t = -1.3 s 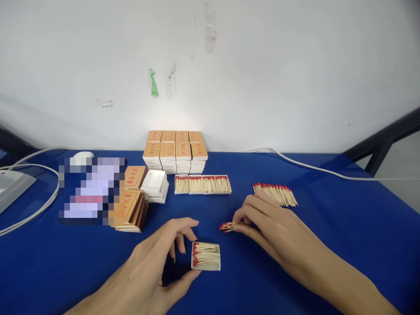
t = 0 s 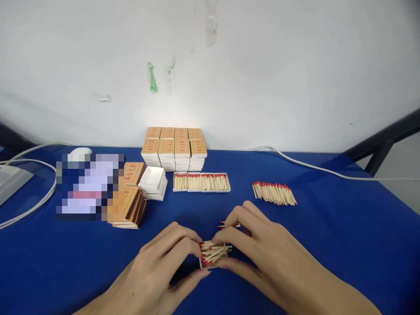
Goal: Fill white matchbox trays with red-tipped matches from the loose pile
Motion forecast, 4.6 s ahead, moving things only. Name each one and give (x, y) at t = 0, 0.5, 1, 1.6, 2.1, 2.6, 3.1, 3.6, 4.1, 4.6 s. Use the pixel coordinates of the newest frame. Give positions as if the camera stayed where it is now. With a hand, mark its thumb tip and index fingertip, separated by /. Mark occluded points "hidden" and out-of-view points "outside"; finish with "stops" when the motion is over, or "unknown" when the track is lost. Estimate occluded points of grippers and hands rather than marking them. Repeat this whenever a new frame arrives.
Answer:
small bunch of a few red-tipped matches: (226, 225) (226, 225) (226, 225) (226, 225) (226, 225) (225, 225) (220, 227) (207, 248) hidden hidden
left hand: (200, 264)/(204, 262) (200, 266)/(204, 261) (199, 266)/(202, 262) (199, 266)/(204, 261) (197, 268)/(203, 261) (196, 264)/(214, 250) (195, 264)/(211, 249) (198, 262)/(207, 240) (198, 265)/(206, 243) (195, 263)/(206, 236)
right hand: (221, 252)/(220, 249) (218, 256)/(212, 256) (220, 262)/(205, 261) (224, 261)/(221, 264) (220, 254)/(218, 257) (228, 225)/(227, 222) (229, 225)/(231, 231) (216, 245)/(213, 254) (224, 247)/(224, 254) (215, 264)/(209, 241)

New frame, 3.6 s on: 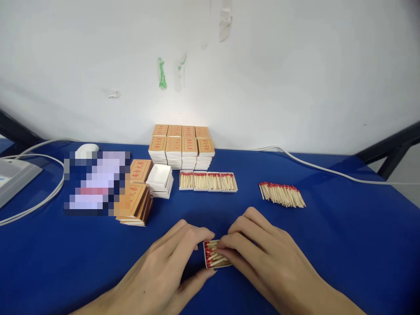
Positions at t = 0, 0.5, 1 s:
right hand: (224, 245)/(221, 254) (232, 248)/(232, 255) (223, 264)/(216, 241)

